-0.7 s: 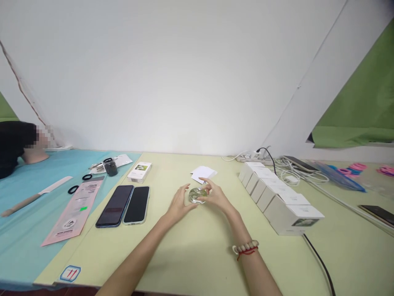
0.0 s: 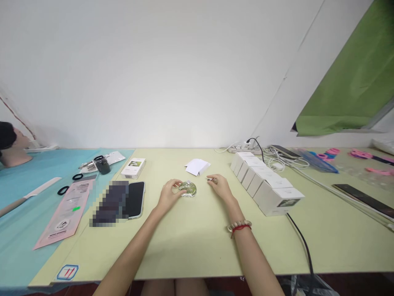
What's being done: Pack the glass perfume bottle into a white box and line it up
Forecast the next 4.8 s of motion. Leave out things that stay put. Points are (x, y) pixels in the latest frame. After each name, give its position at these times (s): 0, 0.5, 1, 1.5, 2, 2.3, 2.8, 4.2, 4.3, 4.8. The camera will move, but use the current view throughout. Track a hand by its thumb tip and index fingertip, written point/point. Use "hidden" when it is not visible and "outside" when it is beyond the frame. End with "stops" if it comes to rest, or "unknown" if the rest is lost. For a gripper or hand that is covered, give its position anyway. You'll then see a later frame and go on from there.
right hand: (210, 182)/(208, 177) (208, 180)/(205, 177) (198, 175)/(196, 173) (191, 183)/(189, 181) stops

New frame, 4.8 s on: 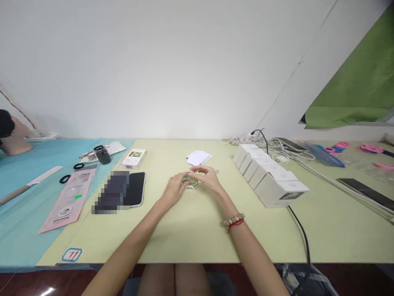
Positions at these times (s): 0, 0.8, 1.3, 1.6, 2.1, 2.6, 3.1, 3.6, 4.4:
silver perfume cap: (217, 171) (214, 173) (213, 173) (206, 164) (202, 160) (198, 164) (196, 168) (192, 171) (190, 174)
left hand: (188, 183)/(189, 174) (188, 183)/(189, 174) (188, 183)/(189, 174) (188, 183)/(189, 175) (190, 184)/(190, 175) (189, 184)/(190, 175) (189, 184)/(190, 175) (189, 184)/(190, 175) (170, 169)/(169, 161)
right hand: (190, 175)/(190, 170) (204, 165)/(201, 161) (210, 175)/(210, 169) (202, 165)/(201, 161) (206, 160)/(199, 157) (202, 162)/(195, 160) (197, 170)/(196, 162) (192, 177)/(191, 168) (187, 188)/(186, 176)

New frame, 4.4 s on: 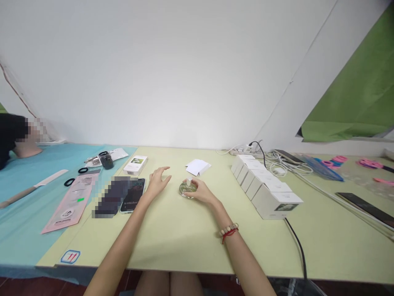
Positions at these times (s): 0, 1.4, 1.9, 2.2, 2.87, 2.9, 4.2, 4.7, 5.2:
round glass perfume bottle: (187, 189) (210, 177) stops
silver perfume cap: (188, 182) (213, 170) stops
white folded cardboard insert: (198, 167) (189, 164) (184, 167) (183, 168) (174, 169) (174, 168) (168, 175) (169, 179) (166, 178)
white perfume box with green picture: (136, 164) (136, 164) (135, 162) (140, 163) (161, 174) stops
left hand: (169, 176)/(169, 168) (160, 174)/(159, 168) (134, 167)/(133, 164) (141, 170)/(141, 167) (169, 173)/(167, 167) (168, 172)/(165, 165) (175, 178)/(159, 164) (173, 176)/(162, 166) (163, 168)/(175, 169)
right hand: (185, 195)/(185, 183) (182, 176)/(186, 164) (182, 175)/(187, 166) (181, 177)/(187, 172) (188, 175)/(184, 169) (188, 174)/(183, 169) (174, 177)/(175, 167) (171, 182)/(175, 165) (173, 179)/(170, 169)

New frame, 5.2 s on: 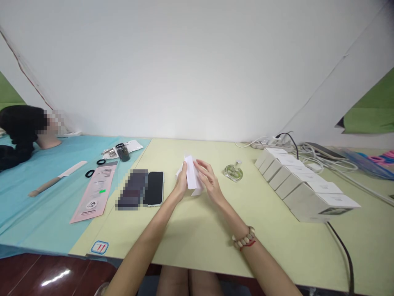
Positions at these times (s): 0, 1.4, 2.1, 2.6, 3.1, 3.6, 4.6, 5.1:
white folded cardboard insert: (192, 174) (203, 181) (199, 183) (202, 185) (203, 182) (204, 180) (201, 173) (214, 164)
white perfume box with green picture: (179, 173) (179, 173) (179, 173) (179, 173) (179, 173) (179, 173) (179, 173) (191, 168)
left hand: (187, 162)/(197, 164) (200, 167)/(211, 172) (197, 168)/(209, 175) (201, 169)/(214, 179) unknown
right hand: (199, 175)/(195, 164) (205, 178)/(203, 162) (198, 179)/(201, 164) (205, 174)/(205, 171) (203, 175)/(206, 168) (209, 167)/(212, 158) (199, 176)/(197, 175) (211, 167)/(216, 161)

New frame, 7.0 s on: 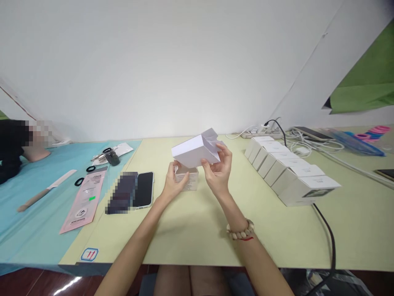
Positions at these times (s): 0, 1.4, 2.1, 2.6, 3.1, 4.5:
round glass perfume bottle: (221, 165) (221, 165) (221, 165) (221, 165) (221, 165) (195, 162)
white folded cardboard insert: (196, 150) (201, 163) (194, 166) (193, 167) (186, 165) (191, 169)
white perfume box with green picture: (187, 179) (195, 181) (195, 182) (195, 182) (187, 176) (192, 183)
left hand: (185, 176)/(181, 167) (191, 176)/(186, 165) (190, 178)/(187, 166) (188, 178)/(191, 173) (182, 173)/(182, 176) (186, 175)/(186, 174)
right hand: (203, 161)/(215, 146) (206, 160)/(216, 143) (204, 159)/(200, 157) (197, 162)/(199, 161) (216, 155)/(221, 147) (199, 163)/(206, 147)

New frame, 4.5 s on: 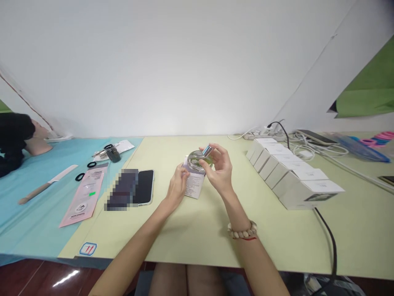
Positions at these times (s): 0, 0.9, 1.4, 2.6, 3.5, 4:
round glass perfume bottle: (198, 161) (192, 168) (194, 167) hidden hidden hidden
silver perfume cap: (207, 150) (193, 159) (191, 160) hidden hidden hidden
white perfume box with green picture: (193, 182) (191, 182) (192, 178) (189, 174) stops
left hand: (187, 174)/(187, 173) (192, 179)/(185, 170) (189, 175)/(187, 164) (183, 171)/(181, 168) (183, 171)/(180, 160) (182, 170)/(182, 159)
right hand: (201, 163)/(209, 146) (192, 169)/(193, 155) (189, 168)/(190, 157) (193, 169)/(195, 171) (201, 165)/(198, 161) (203, 166)/(194, 162)

